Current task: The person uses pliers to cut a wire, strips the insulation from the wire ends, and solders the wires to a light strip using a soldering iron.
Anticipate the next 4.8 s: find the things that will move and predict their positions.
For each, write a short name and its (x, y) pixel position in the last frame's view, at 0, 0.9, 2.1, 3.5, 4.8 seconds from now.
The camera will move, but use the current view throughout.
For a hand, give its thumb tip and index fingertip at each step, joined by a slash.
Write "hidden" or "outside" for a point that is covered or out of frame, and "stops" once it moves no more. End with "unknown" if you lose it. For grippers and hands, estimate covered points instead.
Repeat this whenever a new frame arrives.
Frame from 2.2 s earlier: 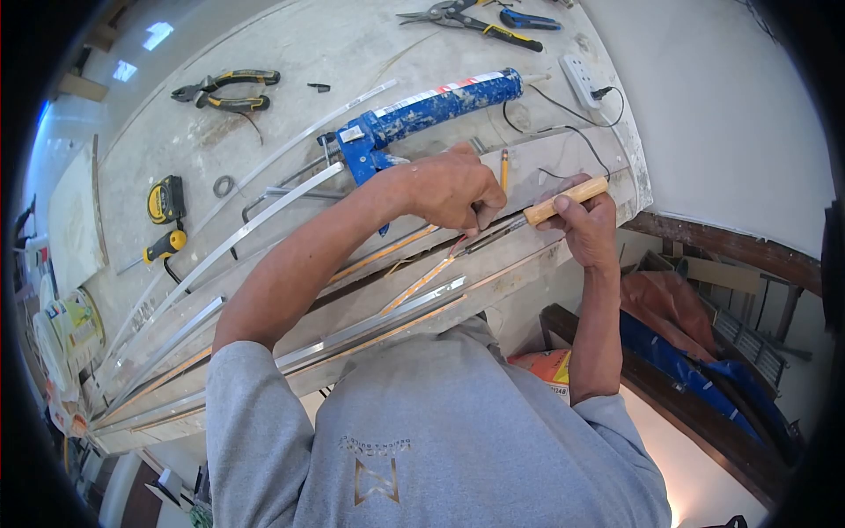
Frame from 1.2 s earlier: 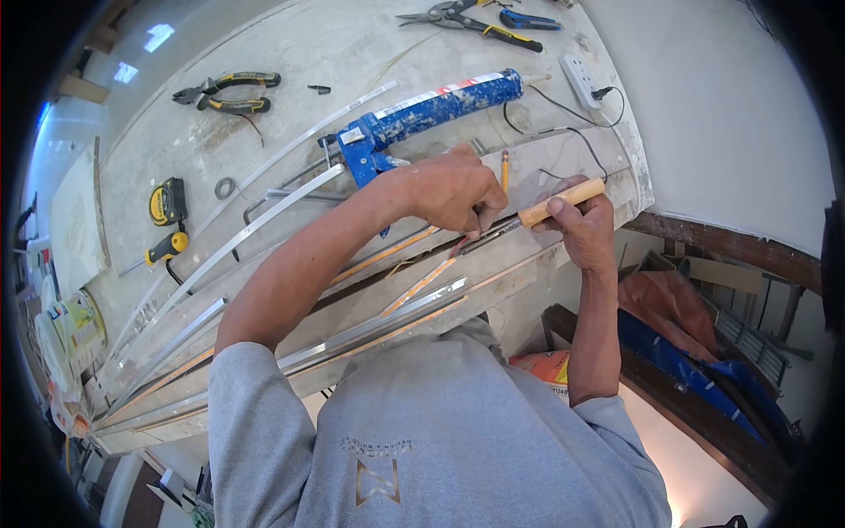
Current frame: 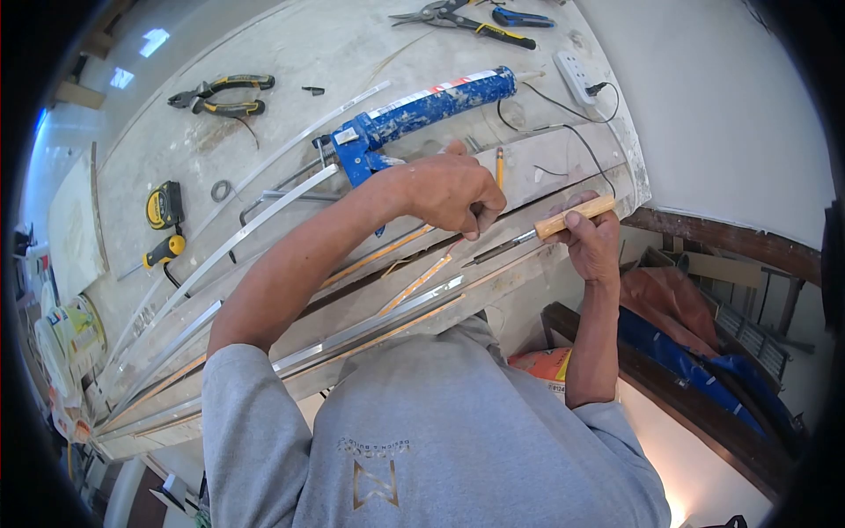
wooden-handled soldering iron: (544, 228) (545, 229) (519, 111) (518, 100) (493, 166)
left hand: (468, 233)/(469, 225) (473, 236)/(486, 224) (450, 286)/(440, 277) (483, 245)/(467, 231) (489, 257)/(482, 245)
right hand: (570, 209)/(572, 197) (571, 209)/(573, 197) (550, 77)/(535, 76) (547, 69)/(524, 71) (514, 120)/(496, 122)

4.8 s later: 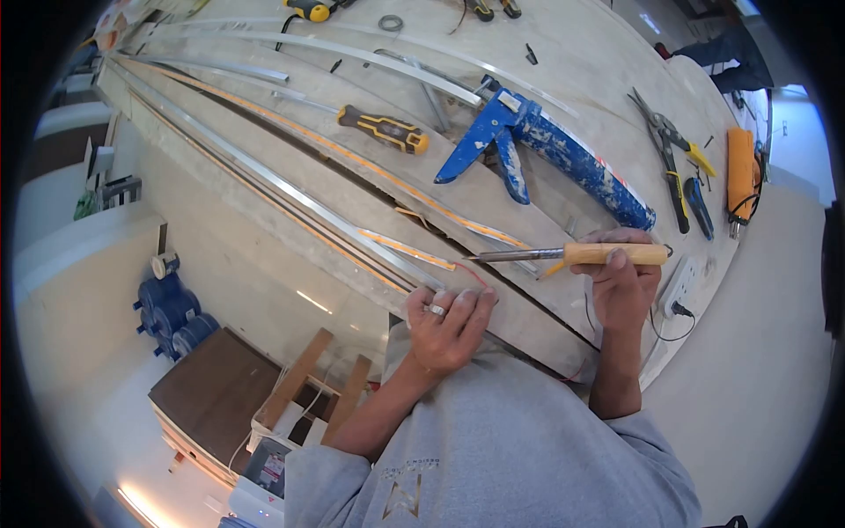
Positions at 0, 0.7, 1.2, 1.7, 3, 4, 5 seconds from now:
wooden-handled soldering iron: (570, 253) (565, 252) (564, 255) (562, 251) (611, 285) (559, 238) (549, 242)
left hand: (479, 305)/(488, 290) (486, 304)/(491, 296) (487, 304)/(492, 296) (487, 307)/(496, 295) (422, 311)/(425, 298) (489, 275)/(498, 285) (488, 272)/(497, 282)
right hand: (625, 245)/(611, 232) (610, 249)/(600, 232) (611, 251)/(601, 234) (610, 246)/(600, 230) (660, 295)/(653, 274) (608, 227)/(597, 211) (592, 230)/(586, 216)

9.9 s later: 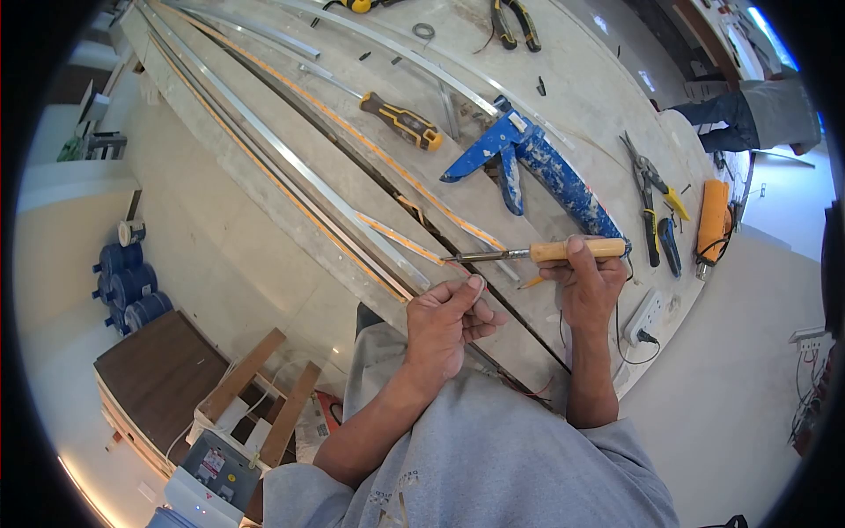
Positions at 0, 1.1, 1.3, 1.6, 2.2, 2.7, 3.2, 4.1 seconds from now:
wooden-handled soldering iron: (536, 252) (538, 251) (538, 251) (538, 251) (537, 251) (539, 256) (537, 256) (540, 269)
right hand: (580, 237)/(569, 237) (579, 234)/(570, 234) (580, 236)/(572, 235) (581, 235)/(573, 236) (580, 236)/(574, 235) (580, 242)/(573, 241) (578, 244)/(572, 243) (581, 262)/(578, 255)

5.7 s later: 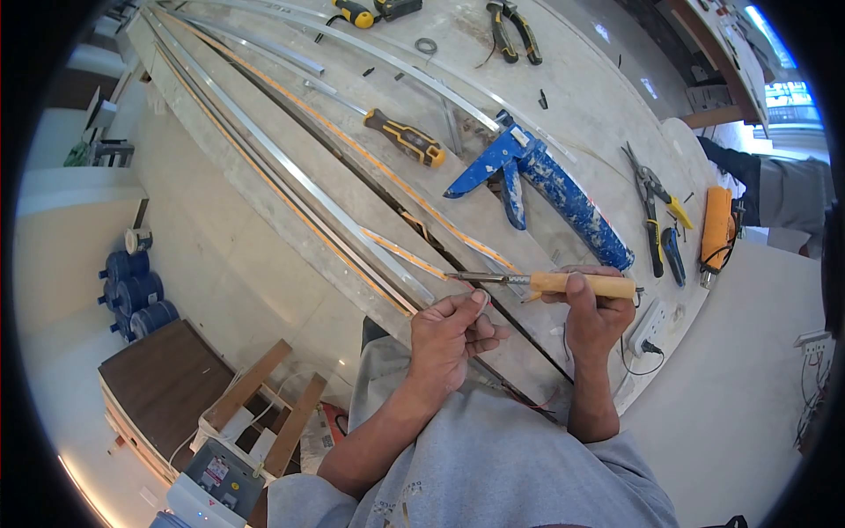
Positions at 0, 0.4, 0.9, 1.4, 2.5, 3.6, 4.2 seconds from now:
wooden-handled soldering iron: (539, 281) (539, 275) (540, 273) (544, 274) (557, 285) (575, 342) (548, 315)
left hand: (478, 290)/(487, 299) (478, 290)/(487, 300) (479, 290)/(487, 300) (478, 290)/(486, 298) (484, 300)/(489, 309) (403, 340)/(397, 339) (423, 293)/(417, 291)
right hand: (578, 272)/(575, 269) (582, 260)/(574, 262) (582, 256)/(569, 262) (587, 258)/(577, 261) (601, 279)/(595, 276) (615, 349)/(604, 338) (574, 322)/(573, 311)

